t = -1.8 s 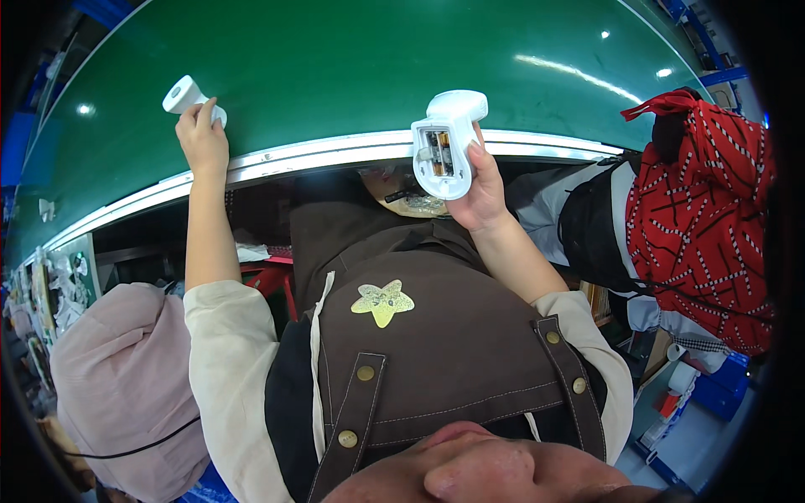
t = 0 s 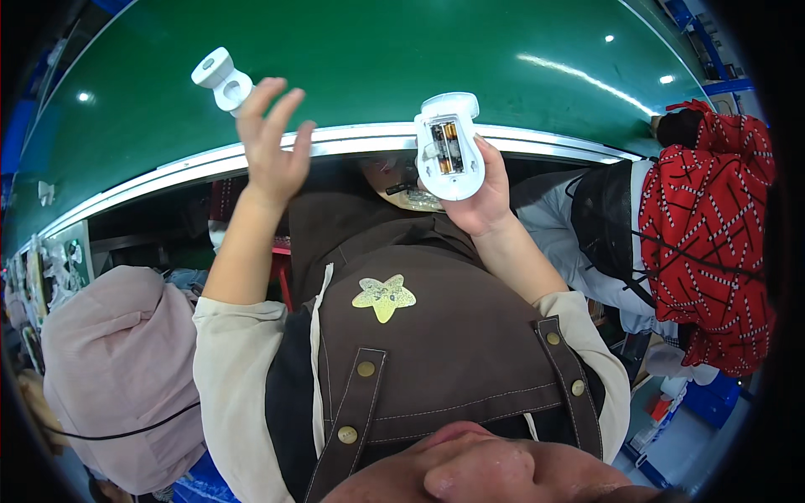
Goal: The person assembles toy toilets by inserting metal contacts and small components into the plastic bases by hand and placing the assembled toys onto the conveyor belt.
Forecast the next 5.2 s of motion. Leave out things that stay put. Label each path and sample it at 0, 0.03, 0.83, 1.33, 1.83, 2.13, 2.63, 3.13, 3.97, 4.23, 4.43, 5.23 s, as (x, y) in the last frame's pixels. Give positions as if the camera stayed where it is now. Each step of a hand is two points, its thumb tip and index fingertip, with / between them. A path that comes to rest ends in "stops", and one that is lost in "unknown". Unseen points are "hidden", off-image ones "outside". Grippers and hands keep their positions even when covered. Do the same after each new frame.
white toy toilet: (448, 145) (450, 144) (390, 43) (482, 77) (462, 72) (484, 76) (482, 72) (486, 62) (523, 71) stops
white toy toilet: (223, 80) (223, 80) (238, 59) (260, 55) (260, 55) (260, 55) (260, 55) (260, 55) (331, 50) (371, 83) (404, 113) (477, 103)
black and copper battery: (454, 147) (456, 146) hidden hidden hidden hidden hidden hidden (254, 106) (263, 102) (287, 95) (361, 113)
black and copper battery: (441, 148) (444, 147) hidden hidden hidden hidden hidden hidden hidden hidden hidden (394, 143)
left hand: (318, 126)/(307, 96) (304, 119)/(292, 90) (260, 99)/(258, 70) (412, 97)/(433, 83) (454, 99)/(462, 85) (475, 108)/(478, 103) (470, 105)/(480, 99) (336, 98)/(336, 82) (245, 116)/(245, 103) (262, 105)/(256, 100) (289, 101)/(285, 97) (420, 141)/(411, 147)
right hand: (481, 136)/(441, 118) (481, 134)/(440, 117) (394, 59)/(396, 10) (506, 65)/(472, 56) (486, 65)/(472, 50) (496, 71)/(478, 54) (493, 66)/(477, 53) (490, 76)/(494, 34) (356, 60)/(365, 42) (424, 84)/(385, 69) (447, 113)/(403, 95) (467, 153)/(464, 93)

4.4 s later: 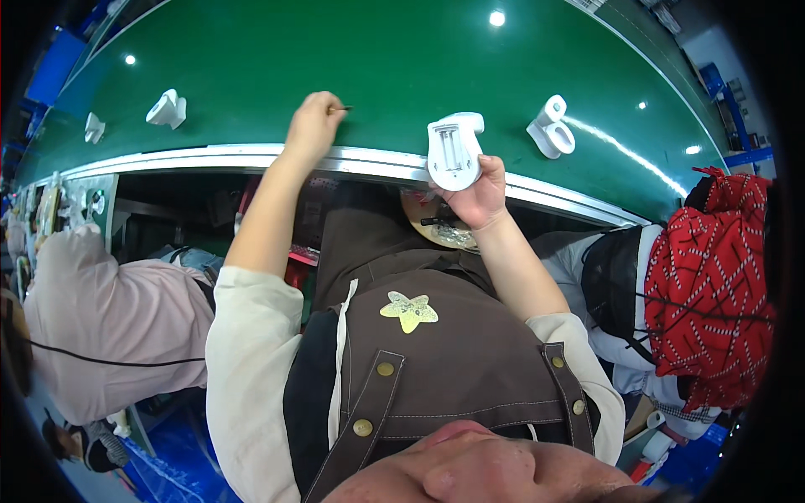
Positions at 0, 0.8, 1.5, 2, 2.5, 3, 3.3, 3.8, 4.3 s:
white toy toilet: (454, 150) (499, 159) (492, 176) (497, 175) (490, 178) (491, 177) (490, 169) (482, 106) (532, 120)
black and copper battery: (343, 108) (409, 140) (475, 180) (480, 178) (467, 190) (479, 179) (486, 173) (491, 140) (494, 114)
black and copper battery: hidden (434, 174) (441, 150) (460, 168) (478, 164) (476, 177) (473, 174) (482, 148) (489, 127)
left hand: (343, 114)/(340, 109) (458, 177)/(449, 181) (466, 175)/(460, 146) (455, 175)/(464, 141) (478, 170)/(486, 156) (480, 207)/(496, 166) (484, 218)/(487, 159) (401, 128)/(397, 101) (456, 139)/(472, 115)
right hand: (486, 156)/(449, 132) (498, 195)/(504, 140) (517, 188)/(482, 159) (522, 185)/(489, 156) (509, 188)/(483, 155) (511, 186)/(488, 155) (520, 178)/(497, 143) (472, 134)/(504, 90) (556, 118)/(544, 105)

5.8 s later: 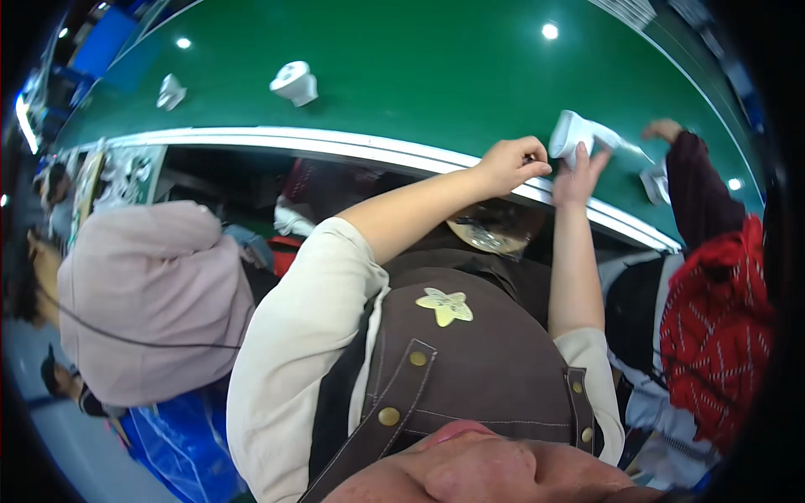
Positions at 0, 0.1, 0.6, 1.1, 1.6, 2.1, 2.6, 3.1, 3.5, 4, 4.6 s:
white toy toilet: (580, 137) (576, 132) (546, 121) (567, 122) (567, 122) (567, 122) (567, 122) (567, 122) hidden hidden hidden
white toy toilet: (294, 83) (294, 83) (293, 95) (355, 139) (487, 178) (542, 119) (538, 132) (529, 204) (515, 259) (469, 322) (507, 238)
black and copper battery: hidden hidden hidden hidden hidden hidden (473, 127) (492, 173) (495, 217) (477, 251) (498, 182)
black and copper battery: hidden hidden hidden hidden hidden hidden (453, 118) hidden hidden hidden (451, 190)
left hand: (545, 171)/(538, 160) (516, 150)/(512, 151) (301, 92)/(277, 78) (370, 110)/(354, 88) (481, 178)/(495, 163) (430, 116)/(424, 105) (475, 138)/(472, 123) (486, 184)/(485, 174) (487, 226)/(488, 215) (468, 263)/(460, 257) (453, 208)/(474, 172)
right hand: (582, 145)/(600, 133) (564, 137)/(603, 129) (543, 144)/(551, 125) (554, 163)/(581, 154) (512, 157)/(502, 135) (541, 142)/(524, 124) (523, 169)/(492, 138) (485, 224)/(504, 155) (505, 246)/(508, 169) (472, 273)/(491, 197) (506, 214)/(528, 153)

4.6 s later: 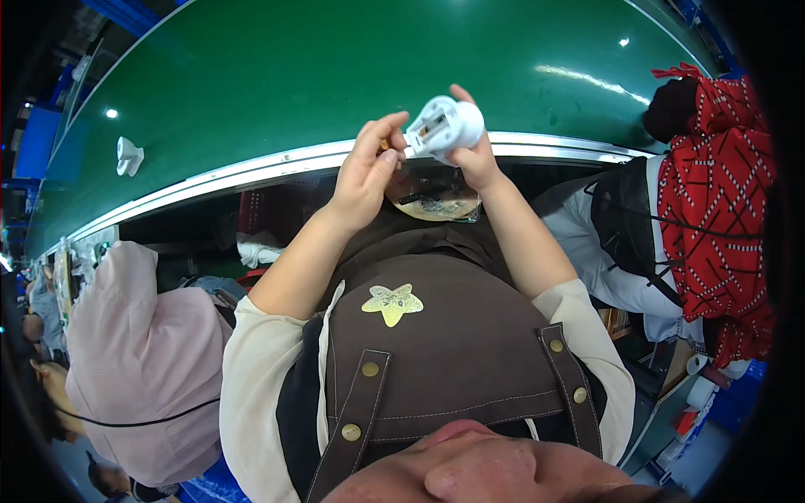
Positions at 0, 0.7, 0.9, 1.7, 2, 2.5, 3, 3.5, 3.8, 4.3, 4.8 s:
white toy toilet: (443, 128) (444, 158) (440, 170) (407, 106) (415, 109) (408, 98) (466, 33) (509, 91) (502, 97) (481, 106) (470, 101)
black and copper battery: (434, 127) hidden hidden hidden hidden hidden (436, 72) hidden hidden hidden hidden
black and copper battery: (386, 145) (432, 158) hidden hidden hidden hidden (429, 73) hidden hidden hidden hidden
left hand: (393, 159)/(400, 115) (423, 161)/(430, 148) (421, 177)/(429, 159) (374, 110)/(394, 95) (381, 115)/(404, 102) (381, 107)/(390, 87) (368, 92)/(366, 75) (446, 83)/(448, 77) (424, 64)/(426, 58) (444, 118)/(457, 106) (426, 120)/(441, 106)
right hand: (453, 153)/(453, 89) (463, 177)/(428, 116) (455, 195)/(418, 130) (417, 159)/(446, 99) (435, 147)/(459, 111) (422, 122)/(443, 84) (471, 23)/(479, 10) (546, 91)/(523, 83) (545, 95)/(522, 91) (518, 89)/(501, 90) (504, 74)/(487, 78)

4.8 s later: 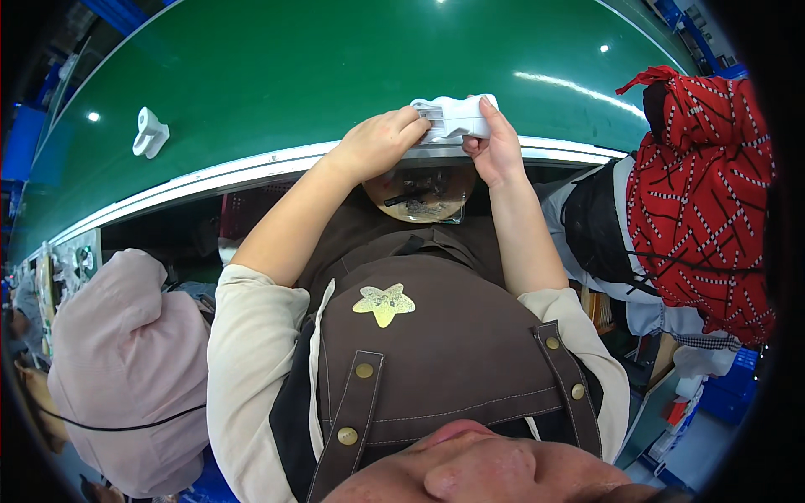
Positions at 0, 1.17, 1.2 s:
white toy toilet: (453, 118) (487, 89) (487, 89)
left hand: (409, 141)/(424, 128) (162, 144)/(152, 137) (161, 145)/(151, 137)
right hand: (487, 98)/(471, 100) (505, 106)/(535, 95) (506, 106)/(536, 96)

